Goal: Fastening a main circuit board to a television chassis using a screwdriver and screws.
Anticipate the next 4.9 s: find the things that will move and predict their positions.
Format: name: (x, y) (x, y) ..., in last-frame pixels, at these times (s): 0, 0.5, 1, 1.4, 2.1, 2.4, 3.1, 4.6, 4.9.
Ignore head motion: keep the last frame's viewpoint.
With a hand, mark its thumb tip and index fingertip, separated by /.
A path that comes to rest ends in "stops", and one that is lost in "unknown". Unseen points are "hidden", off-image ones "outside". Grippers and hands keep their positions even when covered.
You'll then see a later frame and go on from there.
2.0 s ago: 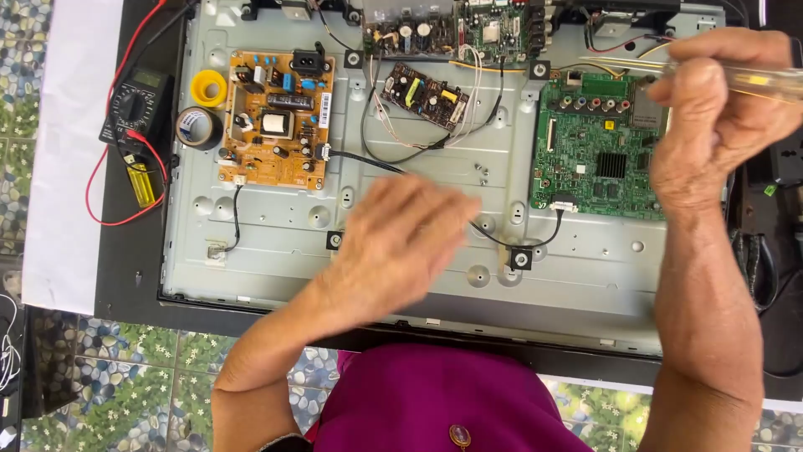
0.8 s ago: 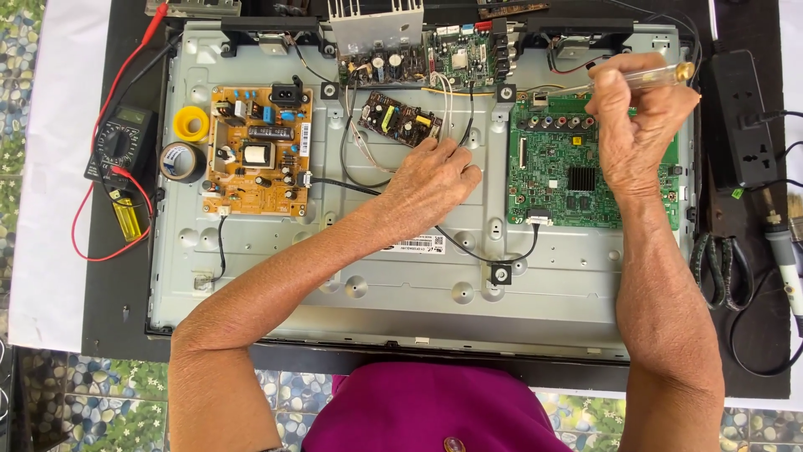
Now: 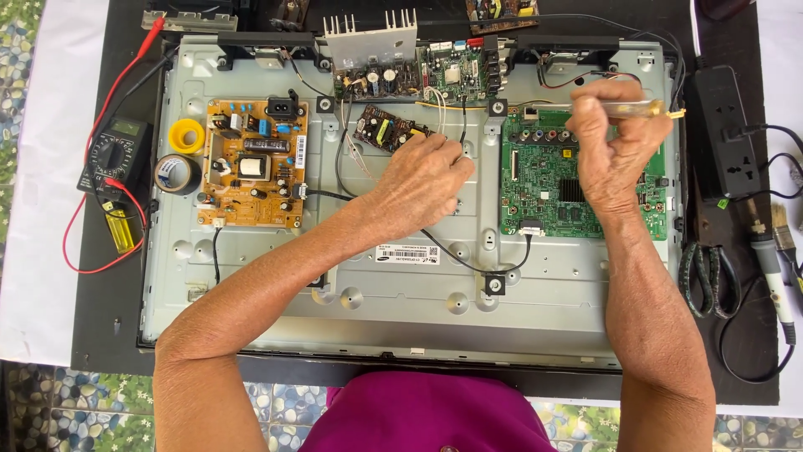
clear-handled screwdriver with brass cap: (605, 109) (576, 98) (573, 100) (575, 102) (586, 102) (586, 103) (633, 115) (528, 94) (527, 74)
left hand: (438, 181)/(447, 178) (518, 100)/(525, 121) (528, 95)/(527, 104) (510, 99)/(517, 109) (522, 99)/(530, 84) (504, 80)/(523, 88) (504, 105)/(513, 108) (445, 154)/(455, 154) (452, 144)/(465, 149)
right hand: (587, 95)/(572, 97) (561, 95)/(561, 83) (555, 99)/(560, 84) (559, 98)/(560, 88) (563, 95)/(562, 89) (565, 95)/(561, 96) (616, 95)/(595, 96) (519, 121)/(516, 119) (515, 106)/(518, 104)

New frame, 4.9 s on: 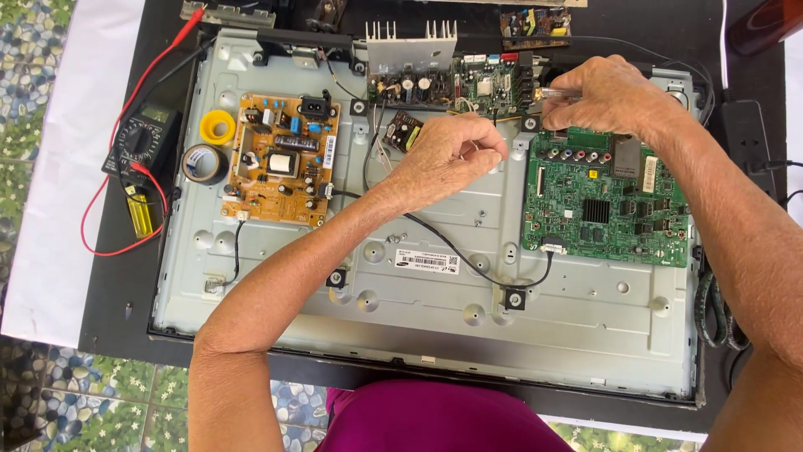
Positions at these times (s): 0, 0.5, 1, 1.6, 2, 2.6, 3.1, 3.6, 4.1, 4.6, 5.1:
clear-handled screwdriver with brass cap: (565, 94) (545, 90) (543, 88) (544, 86) (543, 85) (544, 83) (545, 86) (583, 57) (634, 70) (606, 86) (614, 86)
left hand: (491, 158)/(504, 163) (497, 148)/(507, 156) (495, 142)/(507, 152) (526, 138)/(534, 132) (523, 137)/(537, 129) (519, 137)/(538, 129) (521, 136)/(541, 127) (519, 142)/(542, 108) (519, 135)/(545, 114) stops
right hand: (550, 124)/(552, 122) (540, 129)/(550, 114) (542, 127)/(553, 115) (551, 124)/(558, 115) (547, 126)/(560, 119) (547, 123)/(552, 118) (547, 124)/(556, 119) (581, 92)/(585, 97) (619, 62)/(611, 64) (588, 80)/(588, 82) (600, 78)/(597, 76)

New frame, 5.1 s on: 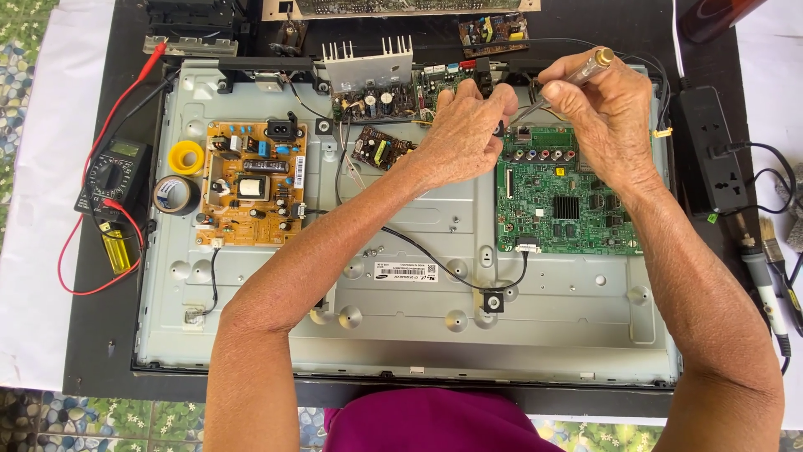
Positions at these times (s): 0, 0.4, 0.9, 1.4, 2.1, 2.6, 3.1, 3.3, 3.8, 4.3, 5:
clear-handled screwdriver with brass cap: (562, 88) (560, 93) (564, 96) (568, 95) (551, 88) (547, 92) (542, 97) (539, 94) (538, 101) (540, 93) (526, 91)
right hand: (547, 82)/(545, 80) (541, 91)/(541, 88) (548, 97)/(547, 91) (554, 92)/(551, 89) (555, 89)/(549, 54) (547, 100)/(546, 67) (554, 102)/(533, 85) (532, 90)/(537, 60) (560, 104)/(534, 81) (522, 84)/(536, 49) (505, 82)/(517, 35)

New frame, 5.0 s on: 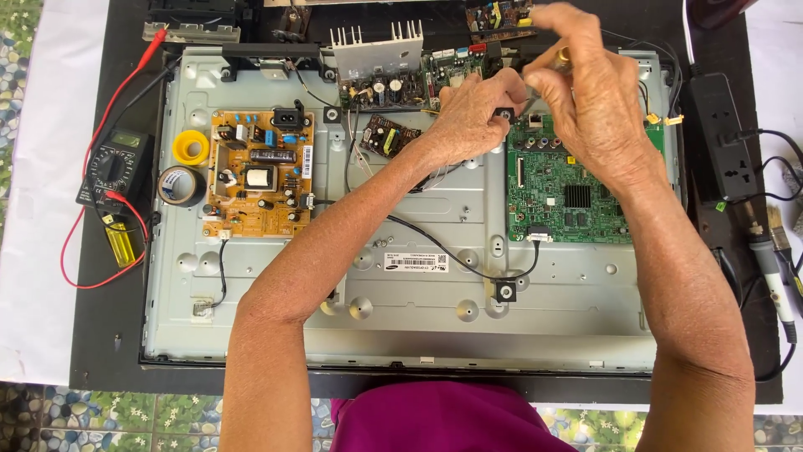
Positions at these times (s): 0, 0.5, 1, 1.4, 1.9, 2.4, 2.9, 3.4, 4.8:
clear-handled screwdriver with brass cap: (546, 75) (544, 91) (550, 87) (552, 93) (548, 89) (549, 94) (552, 98) (555, 95) (565, 107)
left hand: (484, 124)/(519, 108) (485, 124)/(523, 106) (482, 123)/(524, 106) (482, 124)/(525, 106) (479, 124)/(523, 111) (480, 121)/(524, 109) (474, 117)/(516, 100) (448, 195)/(491, 180) (437, 234)/(465, 209)
right hand: (524, 67)/(538, 17) (523, 70)/(546, 67) (560, 73)/(543, 58) (568, 80)/(545, 56) (532, 73)/(545, 66) (554, 80)/(546, 70) (551, 89)/(546, 71) (537, 98)/(561, 75) (565, 109)/(562, 95)

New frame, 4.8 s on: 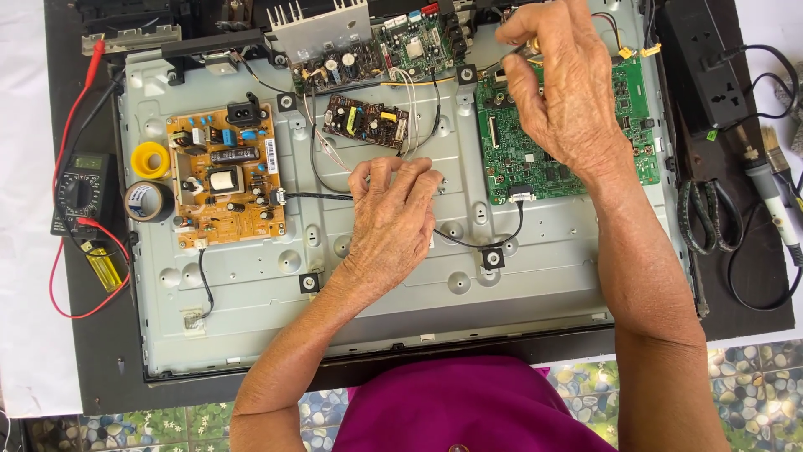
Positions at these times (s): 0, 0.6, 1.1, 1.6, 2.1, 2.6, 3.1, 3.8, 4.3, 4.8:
clear-handled screwdriver with brass cap: (518, 53) (575, 46) (540, 180) (516, 175) (511, 164) (508, 162) (522, 163) (520, 181) (575, 201) (612, 210)
left hand: (411, 210)/(434, 180) (410, 190)/(440, 165) (413, 188)/(438, 174) (383, 191)/(410, 176) (327, 214)/(359, 200) (346, 223)/(378, 213) (358, 228)/(389, 218) (437, 213)/(446, 209) (431, 178)/(441, 182) (424, 181)/(442, 179)
right hand: (519, 55)/(513, 40) (585, 22)/(599, 14) (534, 185)/(553, 164) (447, 175)/(445, 173) (442, 173)/(456, 183) (444, 169)/(456, 178) (459, 165)/(466, 170) (482, 180)/(479, 181) (532, 195)/(536, 188) (566, 195)/(571, 196)

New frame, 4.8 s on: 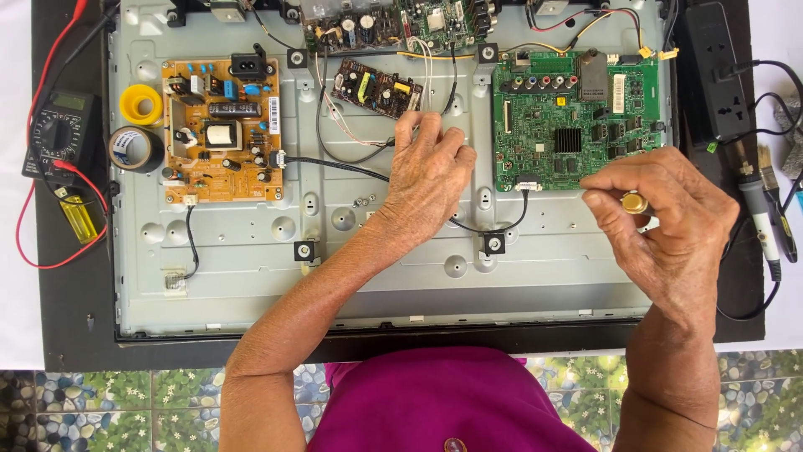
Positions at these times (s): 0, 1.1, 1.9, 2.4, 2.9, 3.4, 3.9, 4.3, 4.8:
clear-handled screwdriver with brass cap: (631, 202) (641, 208) (616, 214) (592, 188) stops
left hand: (434, 160)/(453, 159) (416, 149)/(430, 161) (472, 177)/(496, 182) (481, 164)/(516, 148) (491, 177)/(532, 128) (487, 171)/(532, 145) (501, 165)/(503, 167) (505, 170)/(506, 166) (515, 165)/(511, 167)
right hand: (586, 183)/(590, 186) (593, 187)/(601, 185) (647, 237)/(627, 199) (618, 206)/(600, 183) (616, 207)/(601, 182) (606, 202)/(591, 180) (621, 203)/(603, 183) (621, 202)/(603, 183) (613, 203)/(597, 184)

